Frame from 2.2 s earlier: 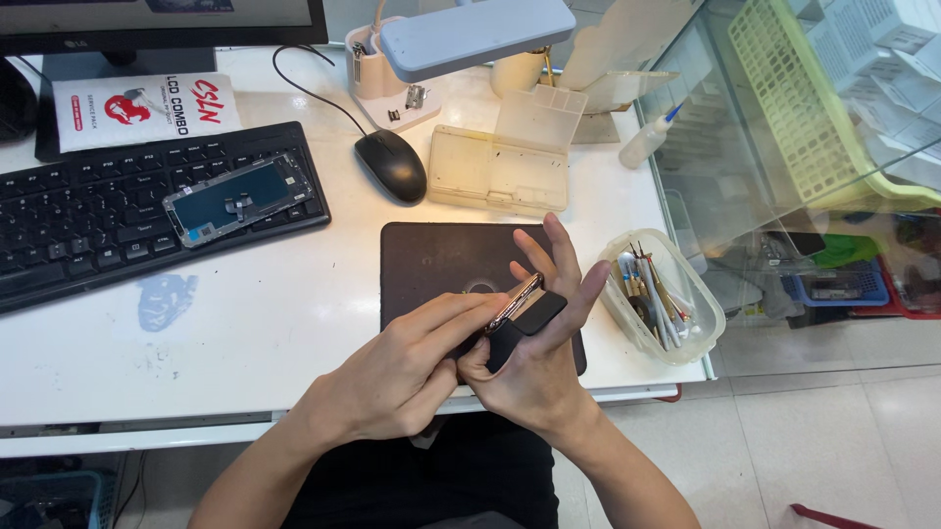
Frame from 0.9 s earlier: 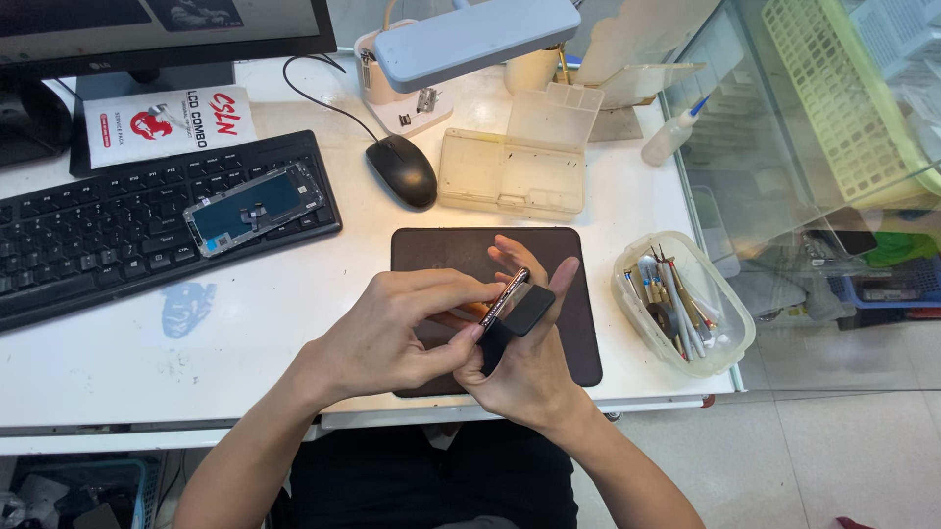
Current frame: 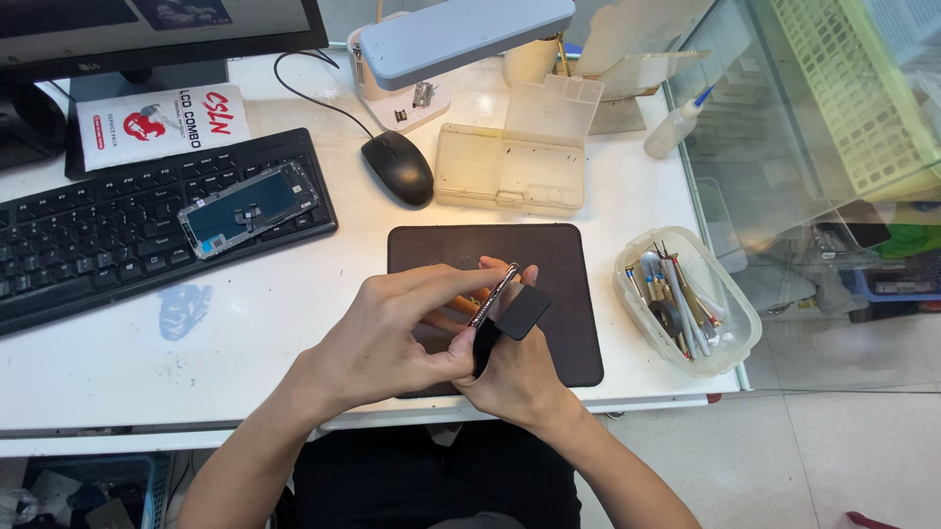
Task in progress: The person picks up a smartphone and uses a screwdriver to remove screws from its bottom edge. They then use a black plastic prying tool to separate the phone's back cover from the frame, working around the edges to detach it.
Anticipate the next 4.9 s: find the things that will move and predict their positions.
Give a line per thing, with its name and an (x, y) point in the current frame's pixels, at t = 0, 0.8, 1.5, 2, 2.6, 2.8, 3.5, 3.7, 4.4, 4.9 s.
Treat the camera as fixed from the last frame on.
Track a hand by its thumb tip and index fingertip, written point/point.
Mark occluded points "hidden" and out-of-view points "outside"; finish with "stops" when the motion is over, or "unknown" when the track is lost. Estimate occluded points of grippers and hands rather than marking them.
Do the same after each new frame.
gold smartphone with black screen: (491, 300) (484, 301) (495, 309) (496, 321) (500, 346) (500, 351) (503, 360) (509, 391) (514, 320) (470, 327)
black prying tool with metal blade: (520, 310) (513, 307) (523, 318) (580, 305) (537, 325) (537, 331) (546, 339) (562, 332) (564, 317) (524, 318)
left hand: (470, 333)/(501, 268) (464, 340)/(505, 266) (481, 346)/(512, 274) (488, 360)/(516, 280) (487, 399)/(517, 304) (489, 404)/(516, 309) (493, 410)/(525, 330) (505, 426)/(529, 353) (510, 326)/(509, 287) (514, 336)/(438, 289)
right hand: (442, 353)/(538, 268) (470, 363)/(516, 263) (514, 353)/(538, 262) (555, 318)/(567, 274) (533, 366)/(524, 277) (512, 371)/(498, 272) (537, 357)/(503, 294) (540, 332)/(509, 304) (537, 323)/(533, 283) (515, 332)/(515, 286)

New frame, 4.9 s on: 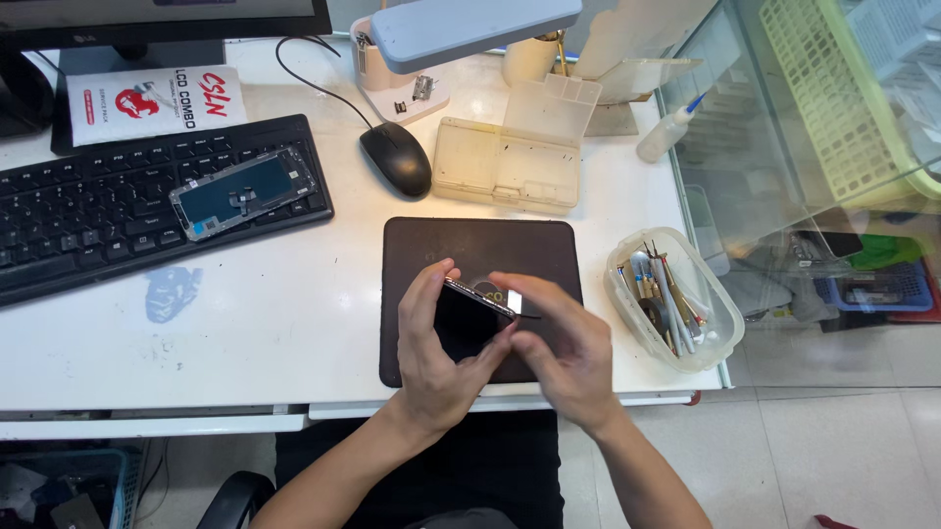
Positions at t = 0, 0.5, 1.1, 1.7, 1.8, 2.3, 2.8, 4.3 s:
gold smartphone with black screen: (472, 316) (474, 323) (477, 329) (474, 336) (474, 335) (473, 343) (471, 347) (455, 351)
black prying tool with metal blade: (525, 309) (530, 303) (524, 352) (498, 358) (498, 358) (497, 364) (501, 361) (487, 353)
left hand: (514, 327)/(442, 276) (515, 321)/(447, 301) (514, 324)/(456, 317) (509, 328)/(450, 327) (510, 328)/(450, 327) (518, 334)/(451, 335) (517, 338)/(450, 341) (522, 347)/(443, 342)
right hand: (516, 323)/(517, 277) (523, 312)/(535, 290) (522, 338)/(528, 340) (502, 349)/(496, 341) (504, 351)/(496, 341) (508, 352)/(501, 342) (516, 361)/(502, 344) (491, 350)/(479, 331)

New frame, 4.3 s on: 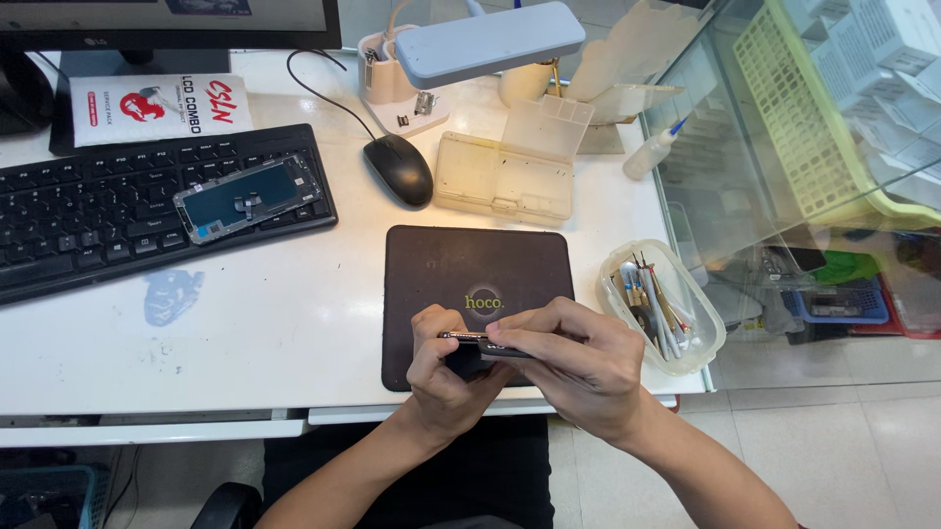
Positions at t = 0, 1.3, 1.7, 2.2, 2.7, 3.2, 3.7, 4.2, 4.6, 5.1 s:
gold smartphone with black screen: (465, 350) (469, 346) (471, 342) (470, 340) (466, 334) (472, 334) (475, 333) (471, 333) (475, 329) (466, 331)
black prying tool with metal blade: (501, 350) (522, 316) (504, 362) (502, 359) (488, 348) (488, 333) (491, 315) (490, 304) (482, 294) (498, 300)
left hand: (526, 348)/(457, 339) (524, 342)/(457, 315) (520, 334)/(459, 335) (527, 337)/(460, 331) (528, 342)/(460, 330) (526, 339)/(457, 326) (525, 331)/(458, 312) (516, 338)/(479, 292) (493, 319)/(490, 305) (506, 323)/(480, 300)
right hand: (503, 348)/(496, 328) (505, 339)/(515, 308) (486, 355)/(506, 345) (485, 352)/(502, 342) (481, 344)/(492, 333) (476, 337)/(487, 321) (479, 325)/(484, 312) (481, 328)/(486, 295) (532, 313)/(495, 266) (513, 318)/(522, 293)

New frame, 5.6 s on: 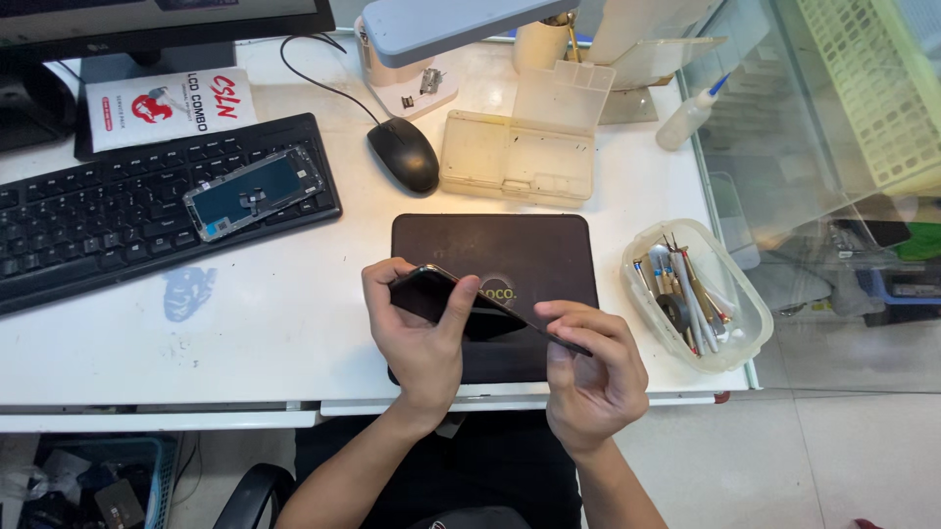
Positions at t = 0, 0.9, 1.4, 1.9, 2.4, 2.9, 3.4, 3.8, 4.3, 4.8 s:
gold smartphone with black screen: (456, 306) (477, 321) (469, 325) (470, 321) (468, 320) (471, 323) (469, 325) (462, 335) (467, 334) (464, 344)
black prying tool with metal blade: (566, 344) (530, 303) (470, 321) (468, 329) (467, 325) (466, 338) (472, 336) (481, 334) (478, 345) (482, 335)
left hand: (473, 283)/(425, 272) (447, 360)/(441, 287) (450, 364)/(448, 298) (448, 358)/(447, 296) (450, 354)/(443, 294) (449, 355)/(444, 301) (447, 356)/(445, 306) (445, 355)/(449, 308) (445, 354)/(450, 310) (445, 357)/(452, 315)
right hand: (553, 332)/(562, 321) (516, 304)/(524, 292) (472, 323)/(476, 311) (473, 334)/(474, 318) (479, 328)/(471, 308) (479, 342)/(471, 314) (484, 340)/(473, 315) (487, 344)/(475, 315) (486, 334)/(474, 315) (490, 344)/(477, 322)

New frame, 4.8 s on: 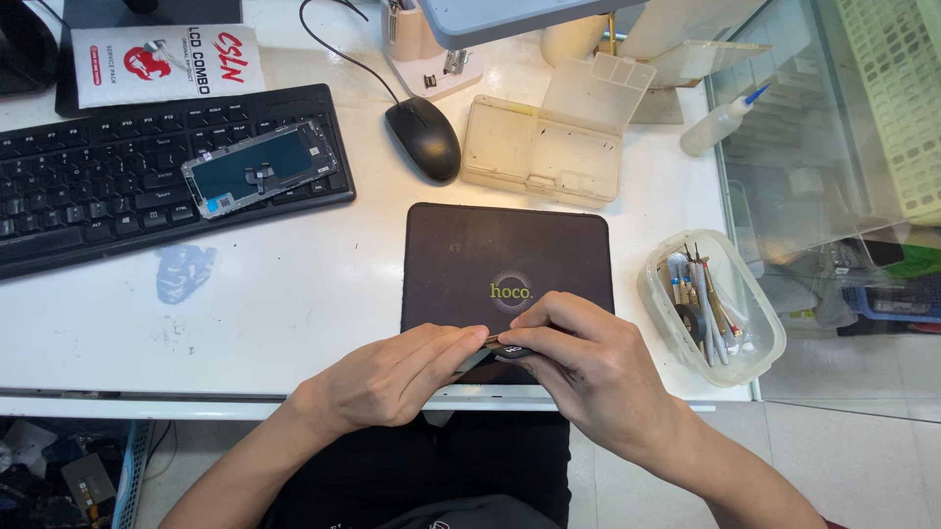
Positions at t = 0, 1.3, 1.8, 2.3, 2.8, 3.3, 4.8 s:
gold smartphone with black screen: (490, 357) (493, 368) (505, 350) (539, 354) (543, 355) (572, 370) (563, 360)
black prying tool with metal blade: (510, 350) (524, 358) (584, 350) (602, 363) (604, 356) (628, 358) (563, 290)
left hand: (467, 367)/(480, 327) (470, 372)/(499, 334) (478, 355)/(547, 308) (587, 375)/(560, 325) (592, 363)/(568, 335) (603, 368)/(593, 347) (592, 353)/(578, 331)
right hand: (518, 359)/(507, 337) (524, 366)/(516, 347) (551, 349)/(570, 330) (563, 359)/(582, 343) (557, 362)/(602, 303) (602, 387)/(674, 301) (609, 353)/(618, 268)

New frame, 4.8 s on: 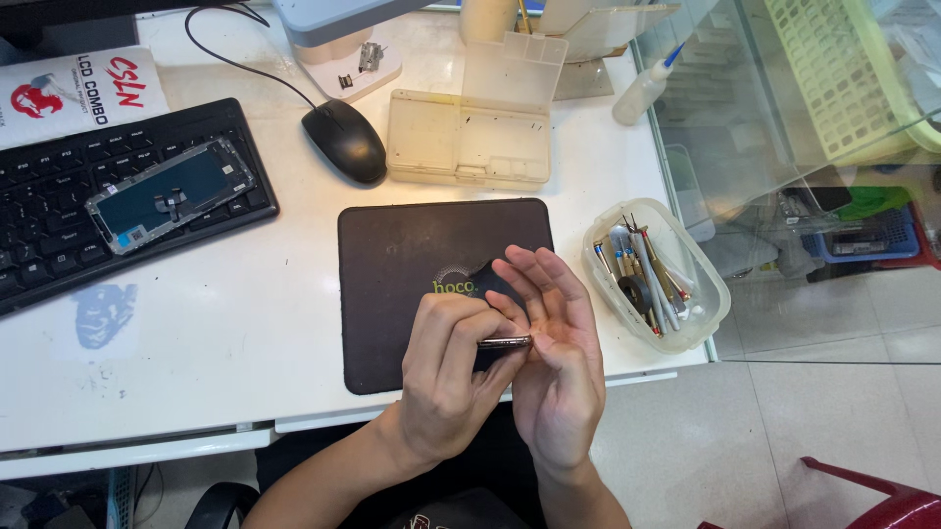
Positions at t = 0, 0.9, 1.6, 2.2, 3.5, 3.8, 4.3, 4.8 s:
gold smartphone with black screen: (500, 350) (465, 325) (469, 331) (471, 339) (477, 326) (475, 323) (470, 307) (468, 297)
black prying tool with metal blade: (493, 279) (456, 289) (455, 293) (453, 293) hidden hidden hidden hidden
left hand: (530, 338)/(506, 319) (507, 315)/(429, 316) (515, 324)/(441, 330) (498, 330)/(440, 343) (497, 301)/(453, 312) (493, 301)/(451, 309) (490, 304)/(449, 291) (448, 317)/(444, 275)
right hand: (542, 336)/(545, 249) (493, 339)/(502, 261) (474, 344)/(507, 262) (460, 353)/(490, 266) (520, 302)/(487, 243) (525, 299)/(491, 243) (518, 290)/(483, 235) (515, 286)/(482, 231)

